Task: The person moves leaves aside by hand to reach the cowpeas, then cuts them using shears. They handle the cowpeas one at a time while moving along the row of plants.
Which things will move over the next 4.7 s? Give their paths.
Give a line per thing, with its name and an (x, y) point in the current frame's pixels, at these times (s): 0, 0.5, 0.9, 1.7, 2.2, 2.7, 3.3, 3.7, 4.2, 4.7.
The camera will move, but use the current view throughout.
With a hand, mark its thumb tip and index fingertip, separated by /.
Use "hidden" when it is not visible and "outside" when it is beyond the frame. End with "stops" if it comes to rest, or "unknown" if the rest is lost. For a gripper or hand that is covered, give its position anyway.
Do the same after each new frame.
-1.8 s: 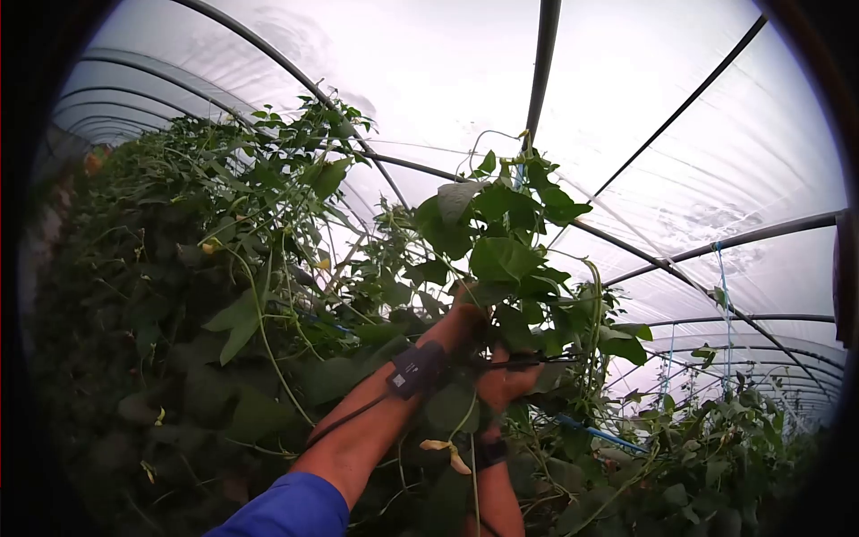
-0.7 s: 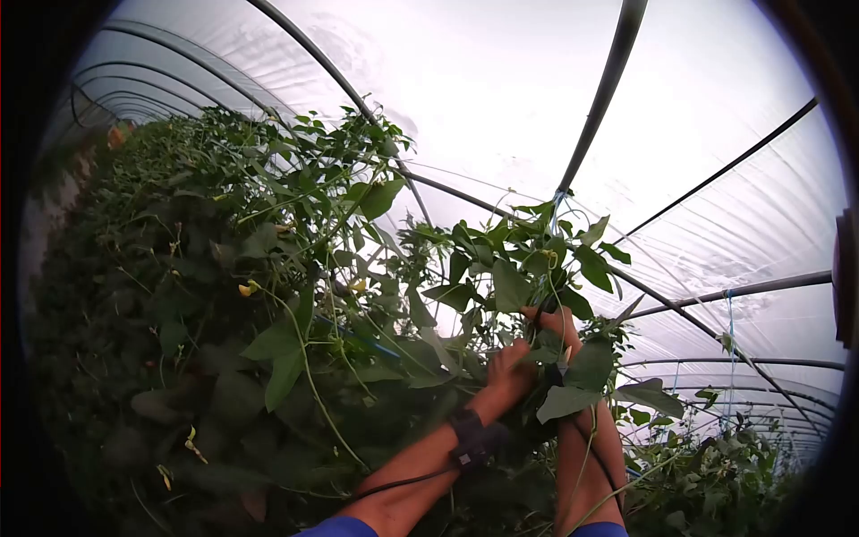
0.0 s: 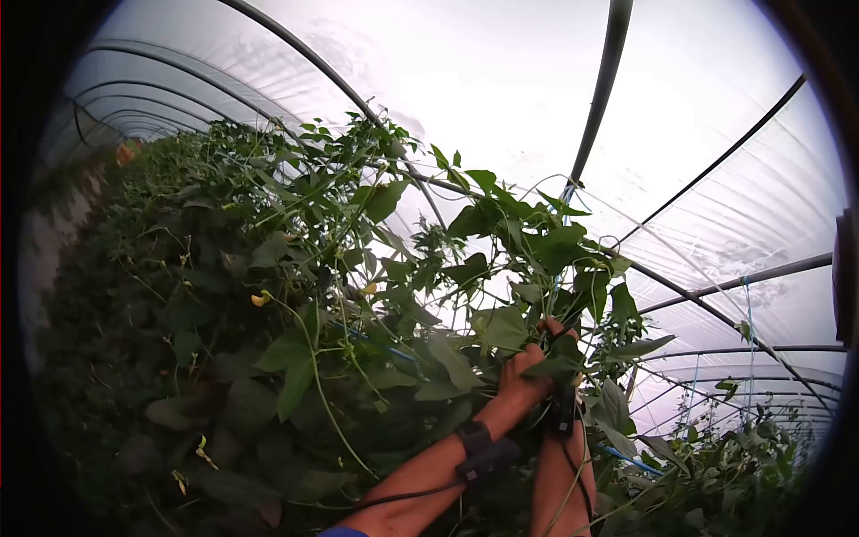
black shears: (569, 322) (570, 336) (563, 344) (548, 359) (554, 359) (552, 354) (547, 347) (569, 359) (598, 374) (550, 373)
leafy cowpea vine bunch: (537, 275) (539, 286) (539, 300) (566, 295) (564, 296) (543, 290) (530, 312) (525, 317) (515, 312) (507, 318)
left hand: (550, 371)/(532, 360) (553, 381)/(539, 362) (538, 352)/(537, 340) (536, 307)/(553, 276) (537, 296)/(547, 278) (511, 298)/(517, 295) (503, 349)/(496, 341) (496, 345)/(497, 337) (487, 332)/(487, 326) (489, 336)/(483, 328)
right hand: (545, 332)/(546, 325) (536, 354)/(546, 339) (536, 350)/(532, 345) (540, 345)/(532, 342) (540, 344)/(531, 345) (526, 362)/(529, 344) (533, 354)/(528, 353) (535, 362)/(532, 359) (597, 367)/(595, 366) (549, 379)/(533, 406)

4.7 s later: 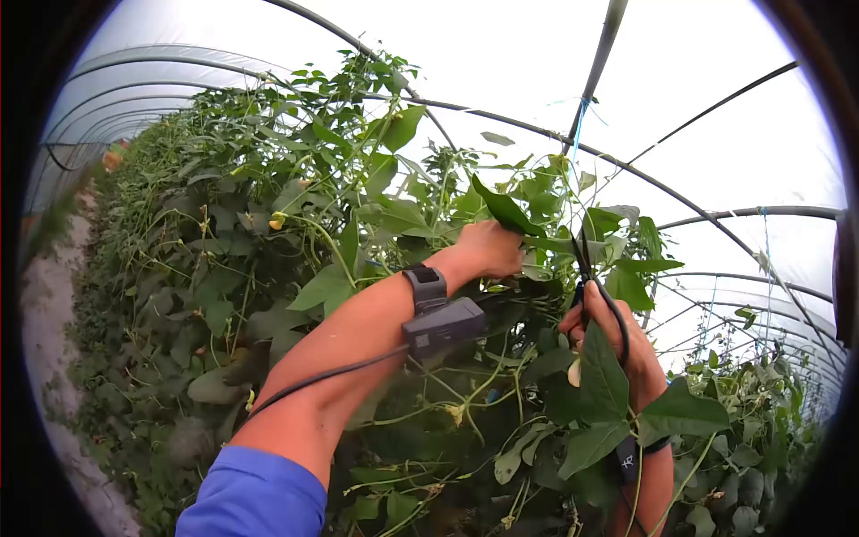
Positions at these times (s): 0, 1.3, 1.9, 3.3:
black shears: (589, 289) (554, 272) (554, 272) (530, 312)
leafy cowpea vine bunch: (537, 235) (536, 230) (544, 227) (465, 271)
left hand: (522, 254)/(514, 246) (529, 271)/(521, 270) (517, 245)/(511, 241) (434, 274)/(422, 276)
right hand: (590, 295)/(574, 322) (552, 247)/(531, 280) (555, 261)/(533, 296) (523, 308)/(520, 326)

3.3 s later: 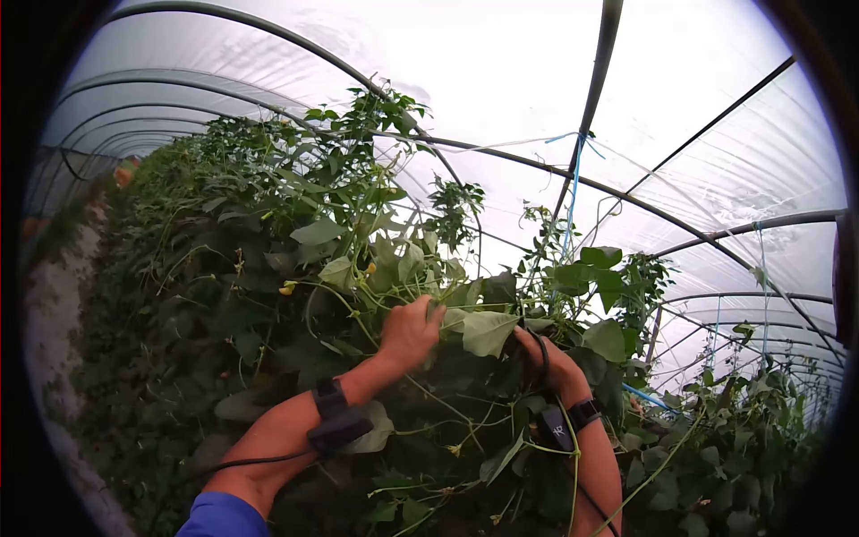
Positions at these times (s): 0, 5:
leafy cowpea vine bunch: (470, 306) (418, 480)

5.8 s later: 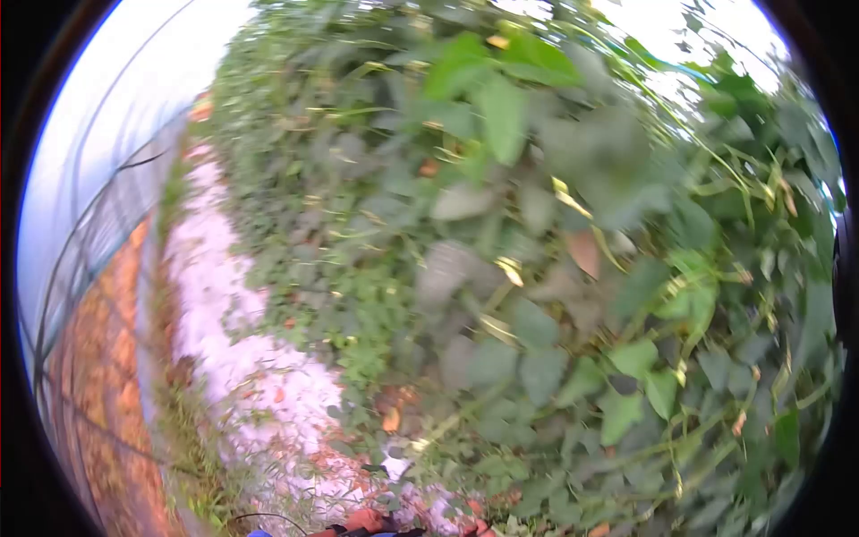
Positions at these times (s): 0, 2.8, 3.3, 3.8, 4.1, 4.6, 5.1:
black shears: hidden hidden hidden hidden (301, 9) outside outside
flowering cowpea vine bunch: hidden outside outside outside (384, 4) outside outside

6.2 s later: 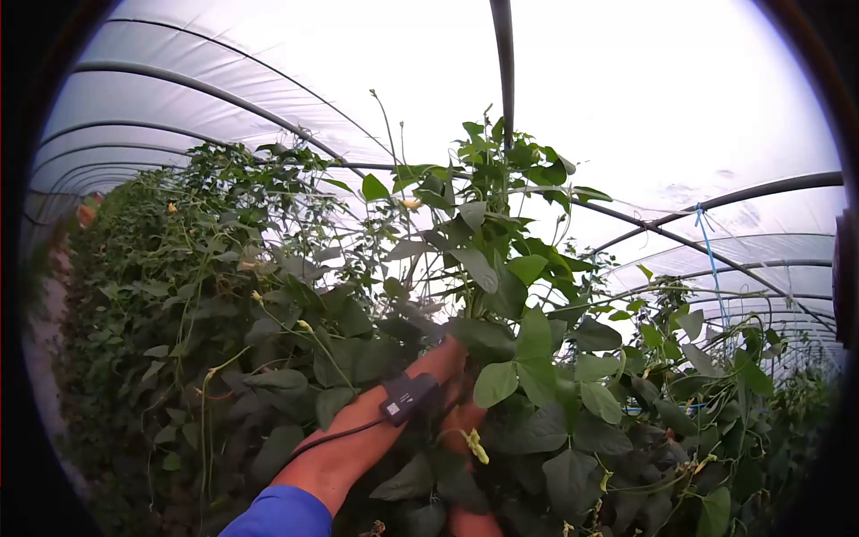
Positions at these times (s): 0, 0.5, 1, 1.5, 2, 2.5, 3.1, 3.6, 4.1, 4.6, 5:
black shears: hidden (509, 481) hidden hidden hidden (465, 436) (459, 426) (453, 417) (471, 463) outside (545, 532)
flowering cowpea vine bunch: (494, 295) (479, 284) (480, 266) (464, 300) (458, 359) (439, 377) (455, 332) (456, 311) (456, 348) (456, 431) (468, 443)
left hand: (479, 325)/(486, 332) (474, 329)/(471, 345) (472, 328)/(469, 337) (478, 375)/(476, 360) (434, 471)/(437, 460) (431, 482)/(429, 468) (500, 372)/(466, 340) (469, 349)/(473, 347) (486, 388)/(483, 383) (451, 454)/(447, 439) (456, 456)/(436, 445)
right hand: (451, 384)/(460, 378) (493, 455)/(508, 449) (495, 301)/(490, 306) (491, 312)/(479, 315) (443, 423)/(447, 410) (447, 421)/(454, 413) (462, 407)/(472, 397) (446, 405)/(454, 409) (445, 451)/(450, 442) (459, 527)/(480, 516) (518, 524)/(548, 525)

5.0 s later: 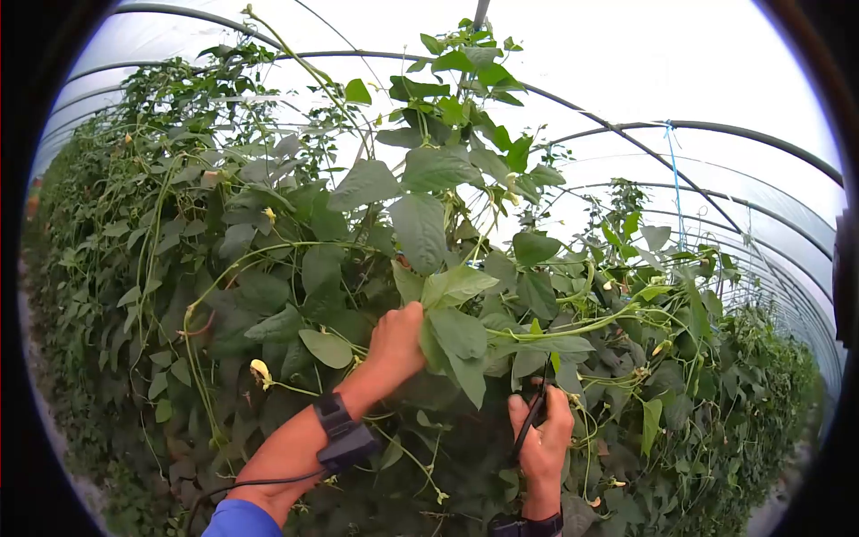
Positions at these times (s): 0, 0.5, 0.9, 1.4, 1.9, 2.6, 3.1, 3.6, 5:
black shears: (536, 407) (545, 431) (573, 428) (573, 428) (583, 440) (583, 446) (569, 331) (426, 255) hidden
flowering cowpea vine bunch: (450, 320) (441, 325) (449, 329) (449, 333) (451, 337) (448, 335) (434, 335) (418, 348) (433, 406)
left hand: (439, 334)/(418, 324) (427, 333)/(402, 322) (430, 334)/(405, 324) (428, 334)/(402, 326) (421, 333)/(402, 326) (422, 333)/(402, 326) (386, 309)/(397, 314) (402, 332)/(415, 329) (428, 367)/(431, 367)
right hand: (511, 399)/(537, 399) (525, 425)/(546, 433) (548, 427)/(553, 430) (541, 425)/(544, 418) (561, 428)/(554, 430) (568, 433)/(545, 454) (545, 317)/(530, 322) (435, 230)/(420, 235) (412, 517)/(418, 505)

